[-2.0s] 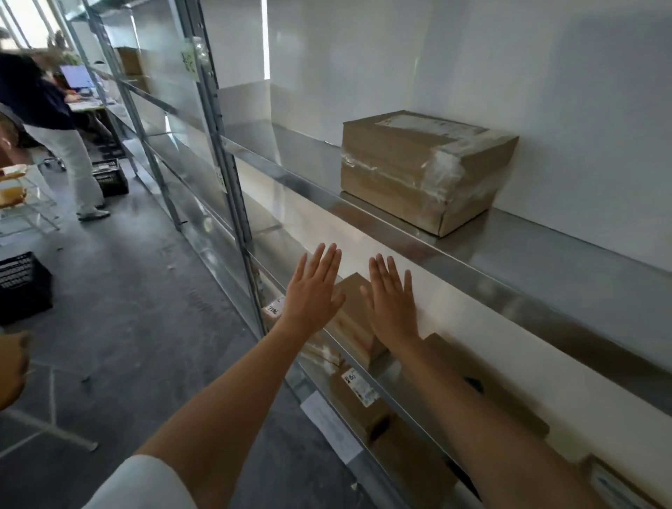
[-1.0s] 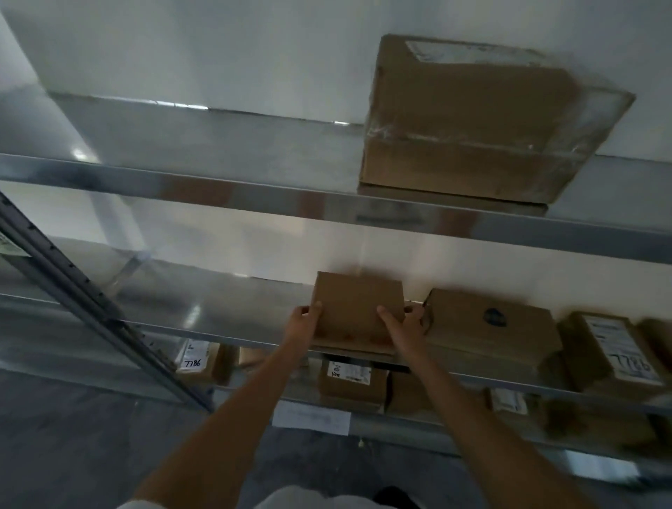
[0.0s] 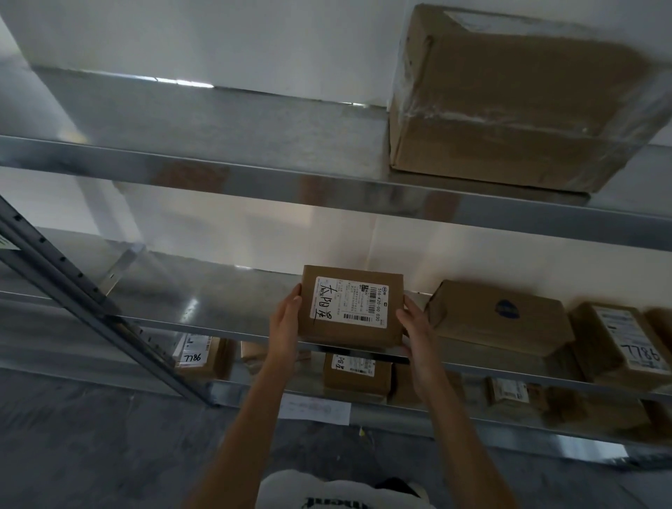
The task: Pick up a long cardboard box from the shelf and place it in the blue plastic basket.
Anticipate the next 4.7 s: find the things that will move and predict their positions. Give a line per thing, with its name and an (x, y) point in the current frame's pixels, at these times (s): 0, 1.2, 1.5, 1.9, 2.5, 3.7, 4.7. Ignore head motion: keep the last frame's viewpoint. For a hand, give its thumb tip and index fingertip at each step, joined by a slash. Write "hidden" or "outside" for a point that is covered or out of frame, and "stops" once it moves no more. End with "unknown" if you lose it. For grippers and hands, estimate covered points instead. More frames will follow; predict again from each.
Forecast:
small cardboard box with handwritten Chinese label: (352, 306) (309, 306) stops
long cardboard box marked 超期: (500, 319) (500, 319) (500, 319) (502, 319) (507, 332) (519, 325) (533, 341)
left hand: (299, 296)/(302, 288) (400, 293)/(387, 272) (461, 317)/(436, 299) (462, 316)/(450, 308) (446, 328)/(446, 316) (512, 354)/(469, 329) (535, 335)/(515, 315)
right hand: (396, 312)/(398, 295) (502, 304)/(510, 301) (566, 332)/(583, 329) (570, 326)/(563, 326) (604, 318)/(577, 333) (582, 312)/(557, 317) (601, 318)/(544, 317)

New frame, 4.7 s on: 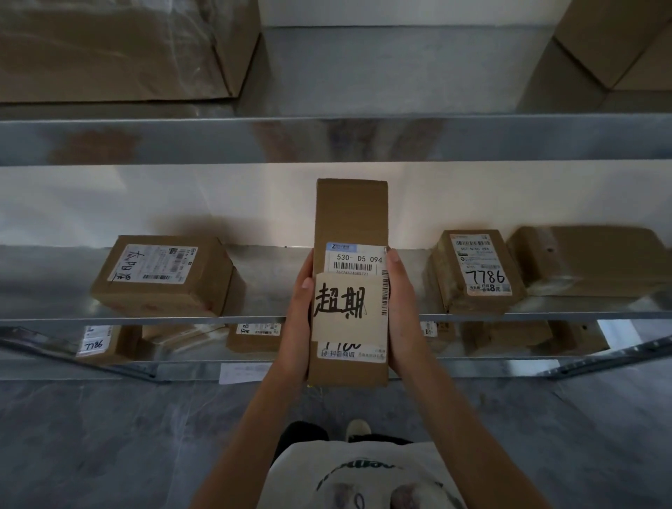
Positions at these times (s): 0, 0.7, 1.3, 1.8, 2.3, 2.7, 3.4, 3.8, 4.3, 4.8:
long cardboard box marked 超期: (350, 283) (453, 318) (556, 352) outside outside outside outside outside outside outside

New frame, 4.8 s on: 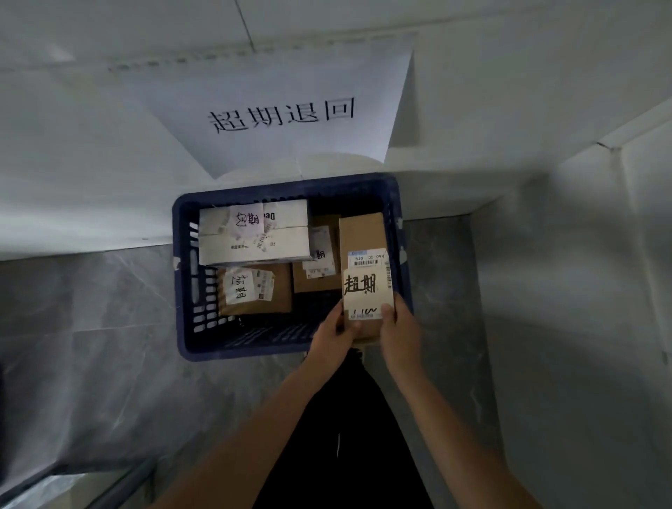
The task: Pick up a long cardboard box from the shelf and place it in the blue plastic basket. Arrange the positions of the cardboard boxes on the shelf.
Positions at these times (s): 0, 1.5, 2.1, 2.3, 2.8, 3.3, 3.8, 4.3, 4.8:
left hand: (363, 322)/(353, 297) (308, 292)/(299, 249) outside outside unknown
right hand: (389, 305)/(385, 293) (359, 288)/(363, 261) outside outside unknown

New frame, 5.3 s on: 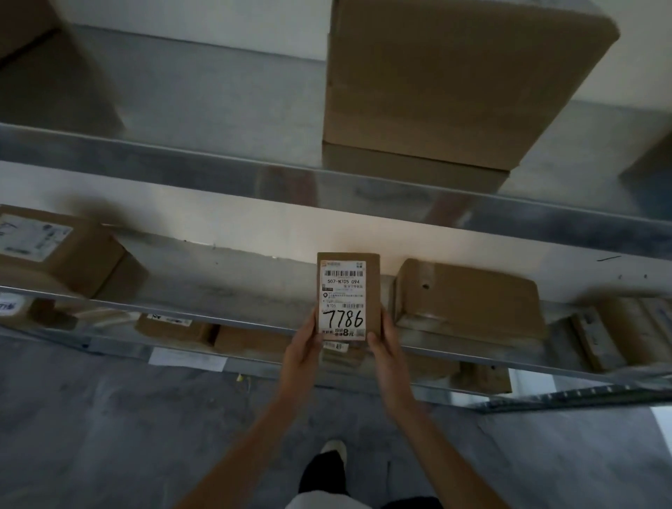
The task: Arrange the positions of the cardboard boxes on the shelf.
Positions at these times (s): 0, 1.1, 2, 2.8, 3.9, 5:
small cardboard box marked 7786: (349, 299) (331, 292) stops
wide flat cardboard box with barcode label: (469, 301) (469, 301) (467, 328) (502, 335) (469, 326) (461, 317)
left hand: (319, 338)/(319, 313) (327, 299)/(315, 277) (406, 321)/(403, 313) (423, 311)/(405, 302) (422, 311)/(417, 316) (638, 348)/(627, 346)
right hand: (367, 334)/(380, 305) (433, 313)/(446, 295) (558, 338)/(543, 331) (648, 344)/(589, 329) (546, 327)/(529, 333) outside

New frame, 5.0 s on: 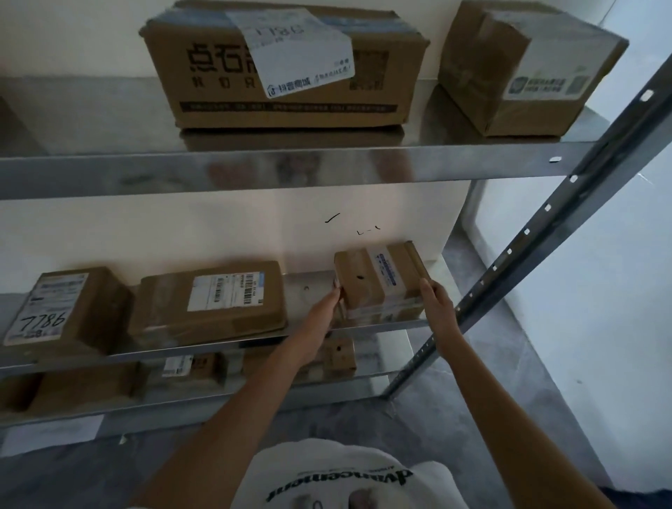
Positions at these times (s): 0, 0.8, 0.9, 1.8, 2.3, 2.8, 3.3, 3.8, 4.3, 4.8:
left hand: (344, 289)/(355, 291) (332, 282)/(336, 271) (336, 287)/(339, 270) (356, 285)/(346, 268) (291, 312)/(277, 274) outside outside outside outside outside
right hand: (422, 280)/(416, 286) (441, 272)/(430, 269) (436, 274)/(432, 270) (424, 282)/(422, 277) (360, 274)/(376, 251) (61, 361)/(92, 311) outside outside outside outside

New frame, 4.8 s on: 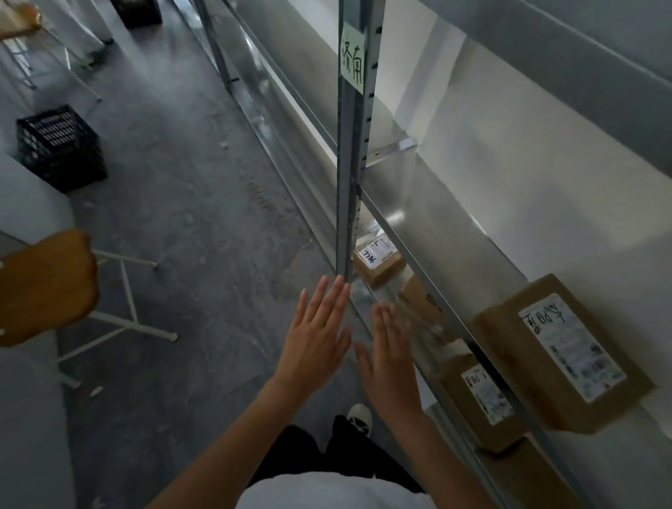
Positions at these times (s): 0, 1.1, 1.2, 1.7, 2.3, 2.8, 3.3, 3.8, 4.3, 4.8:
oblong cardboard box with black logo, marked 270585: (423, 302) (423, 302) (423, 302) (423, 302) (423, 302) (423, 302) (430, 310) (417, 323) (421, 324) (424, 319)
left hand: (348, 325)/(343, 286) (346, 260)/(356, 253) (356, 261)/(366, 254) (364, 262)/(365, 239) (368, 248)/(376, 244) (372, 270)/(378, 254) (407, 277)/(408, 285) (393, 273)/(404, 290) (397, 294)/(402, 297) (401, 294)/(405, 296)
right hand: (357, 339)/(375, 307) (362, 303)/(371, 306) (370, 296)/(376, 298) (373, 267)/(379, 273) (387, 269)/(381, 272) (385, 282)/(393, 281) (459, 324)/(454, 331) (455, 344)/(448, 346) (443, 349)/(443, 344) (437, 340)/(450, 340)

